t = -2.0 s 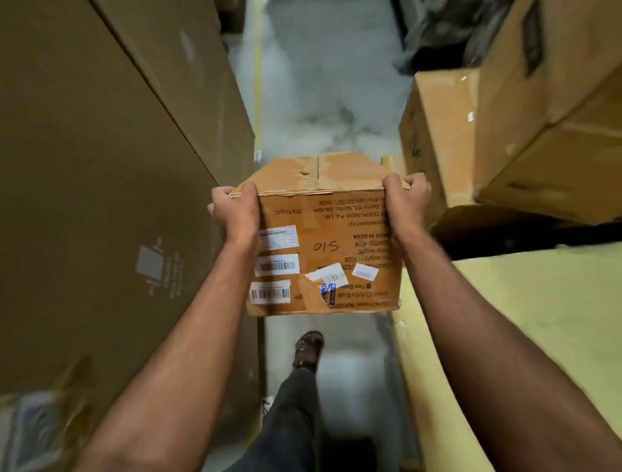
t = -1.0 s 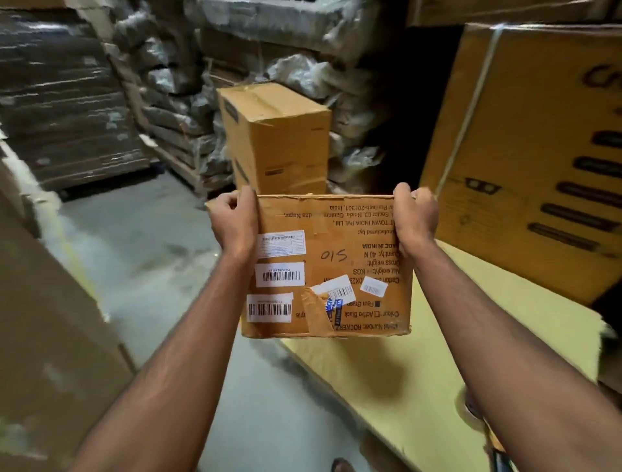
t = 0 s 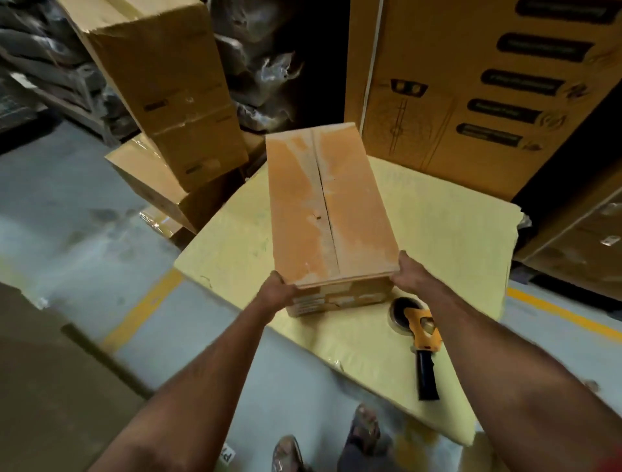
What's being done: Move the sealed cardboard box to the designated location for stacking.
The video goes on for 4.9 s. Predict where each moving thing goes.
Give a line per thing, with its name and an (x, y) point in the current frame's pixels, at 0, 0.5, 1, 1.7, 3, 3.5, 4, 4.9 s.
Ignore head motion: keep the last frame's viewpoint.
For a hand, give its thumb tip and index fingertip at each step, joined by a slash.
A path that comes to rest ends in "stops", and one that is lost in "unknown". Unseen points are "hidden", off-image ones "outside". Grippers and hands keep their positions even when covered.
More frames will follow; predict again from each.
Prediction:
orange tape dispenser with brown tape roll: (420, 334) (420, 334) (422, 328) (421, 151) (326, 112) (331, 126) (330, 148) (329, 151)
left hand: (299, 289)/(295, 282) (377, 315)/(384, 305) (401, 363)/(402, 355) (388, 190)/(387, 203) (306, 109)/(313, 123) (303, 120)/(302, 121) (310, 115)/(303, 122) (314, 122)/(310, 128)
right hand: (394, 277)/(402, 254) (434, 329)/(442, 325) (415, 366)/(427, 359) (414, 189)/(420, 180) (316, 131)/(314, 135) (320, 140)/(322, 148) (322, 164)/(324, 168) (319, 167)/(321, 171)

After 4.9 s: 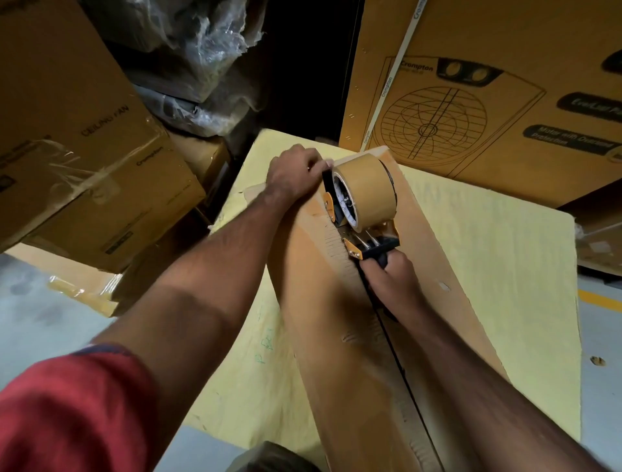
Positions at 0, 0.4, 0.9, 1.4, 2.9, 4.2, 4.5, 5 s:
orange tape dispenser with brown tape roll: (363, 216) (368, 233) (398, 304) (423, 353) outside outside outside outside
left hand: (325, 158)/(315, 163) (321, 182)/(310, 164) (345, 215)/(309, 169) (359, 257)/(333, 211) (402, 382)/(382, 330) outside/(419, 455) outside/(439, 453) outside/(438, 451)
right hand: (361, 261)/(368, 274) (365, 276)/(373, 288) (391, 342)/(393, 350) (407, 388)/(425, 407) outside outside outside outside

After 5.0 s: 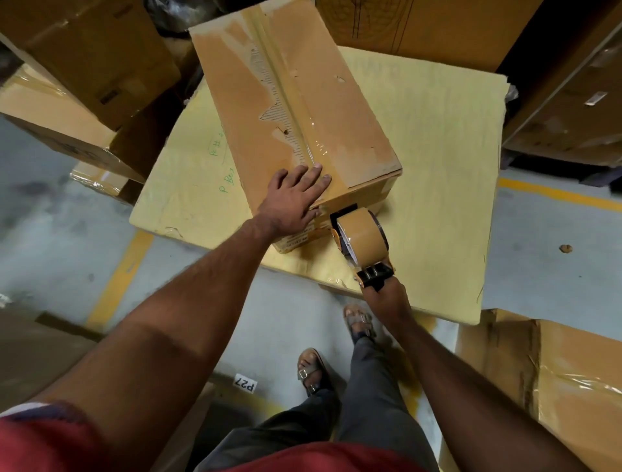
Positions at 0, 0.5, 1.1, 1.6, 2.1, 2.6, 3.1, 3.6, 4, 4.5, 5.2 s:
orange tape dispenser with brown tape roll: (363, 249) (345, 243) (441, 222) (451, 214) (435, 216) stops
left hand: (318, 208)/(325, 174) (317, 210)/(321, 178) (378, 252)/(400, 229) (389, 256)/(396, 236) (319, 205)/(298, 173) (289, 178)/(290, 167) (265, 96)/(260, 90) (256, 67)/(249, 52) (257, 72)/(251, 58) (260, 75)/(253, 60) (249, 147)/(224, 125)
right hand: (364, 286)/(368, 286) (338, 279)/(340, 283) (417, 266)/(427, 257) (444, 243)/(455, 238) (329, 196)/(333, 170) (303, 183)/(309, 164) (270, 84)/(277, 76) (253, 41)/(257, 29) (249, 17)/outside (277, 89)/(284, 69) (308, 184)/(324, 160)

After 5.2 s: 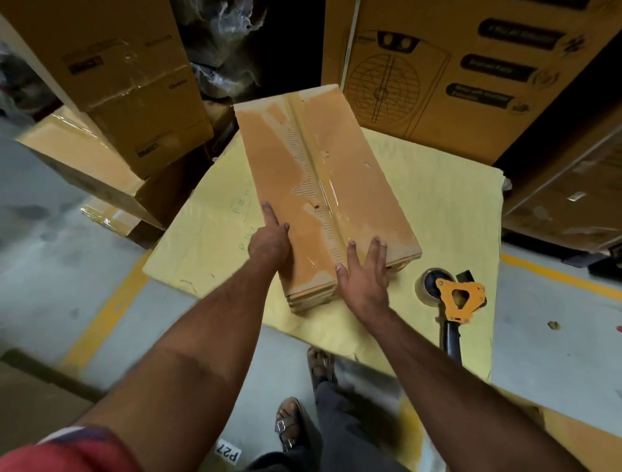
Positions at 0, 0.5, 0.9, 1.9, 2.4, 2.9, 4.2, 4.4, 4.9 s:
brown cardboard box with barcode labels: (323, 195) (315, 202) (313, 199) (306, 206) stops
orange tape dispenser with brown tape roll: (455, 302) (455, 302) (455, 302) (456, 298) (531, 221) (553, 113) (464, 149) (462, 150) (461, 155)
left hand: (286, 224)/(265, 201) (315, 286)/(304, 244) (352, 280)/(368, 229) (426, 326)/(439, 308) (479, 240)/(489, 255) (483, 110)/(501, 139) (418, 123)/(412, 131) (419, 122)/(413, 130) (411, 135)/(392, 137)
right hand: (340, 265)/(354, 243) (332, 267)/(367, 234) (394, 290)/(384, 231) (434, 335)/(453, 335) (499, 263)/(507, 255) (502, 185)/(502, 189) (454, 197)/(462, 212) (451, 199)/(461, 211) (450, 198)/(449, 209)

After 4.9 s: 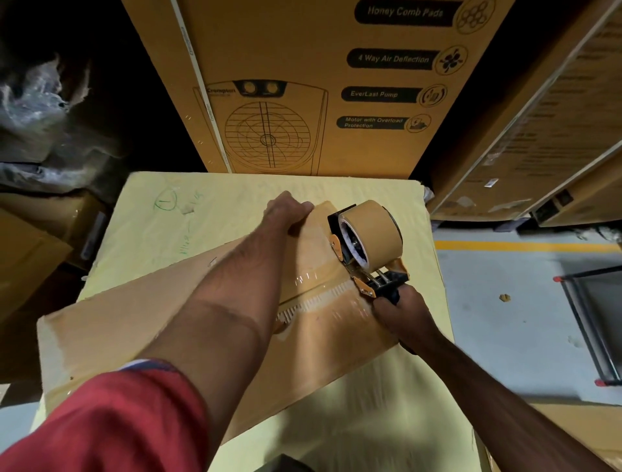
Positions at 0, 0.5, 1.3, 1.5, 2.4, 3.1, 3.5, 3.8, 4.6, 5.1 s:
orange tape dispenser with brown tape roll: (370, 253) (368, 256) (403, 314) (412, 315) (436, 355) (431, 386) (409, 376) (400, 371) (422, 378) (432, 384)
left hand: (311, 203)/(292, 204) (322, 202)/(310, 215) (339, 259)/(325, 215) (350, 278)/(341, 239) (387, 353)/(364, 317) (390, 351)/(379, 307) (383, 354)/(378, 306) (383, 353)/(379, 305) (396, 428)/(401, 388) (360, 315)/(346, 288)
right hand: (374, 299)/(377, 307) (371, 299)/(375, 306) (403, 362)/(408, 369) (413, 366)/(420, 377) (432, 407)/(437, 415) (439, 431)/(438, 411) (416, 418)/(418, 405) (397, 411)/(396, 406) (431, 422)/(447, 410) (359, 358)/(378, 332)

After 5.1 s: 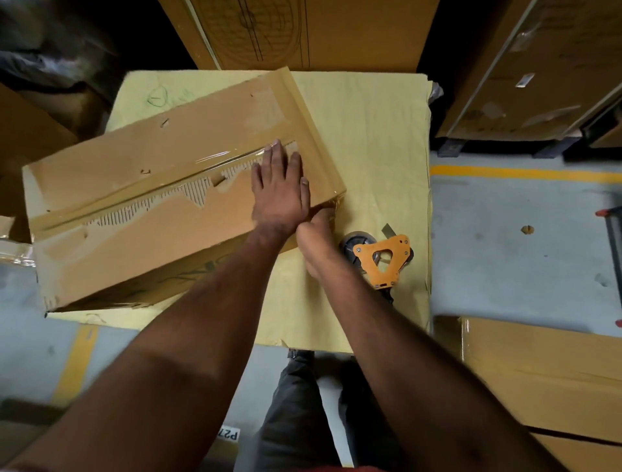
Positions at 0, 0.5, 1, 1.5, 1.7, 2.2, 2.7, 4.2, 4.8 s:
brown cardboard box with barcode labels: (180, 195) (180, 195) (180, 195) (180, 195) (180, 195) (180, 195) (180, 195) (170, 210) (125, 239)
left hand: (300, 178)/(290, 152) (301, 179)/(292, 155) (301, 178)/(293, 155) (295, 171)/(289, 158) (292, 142)/(281, 129) (296, 138)/(281, 119) (298, 138)/(282, 119) (313, 234)/(295, 183) (111, 350)/(121, 302)
right hand: (299, 222)/(328, 206) (347, 230)/(360, 207) (323, 191)/(331, 173) (296, 121)/(308, 110) (296, 108)/(301, 118) (278, 99)/(275, 91) (266, 75)/(276, 76) (317, 213)/(322, 218) (170, 343)/(176, 297)

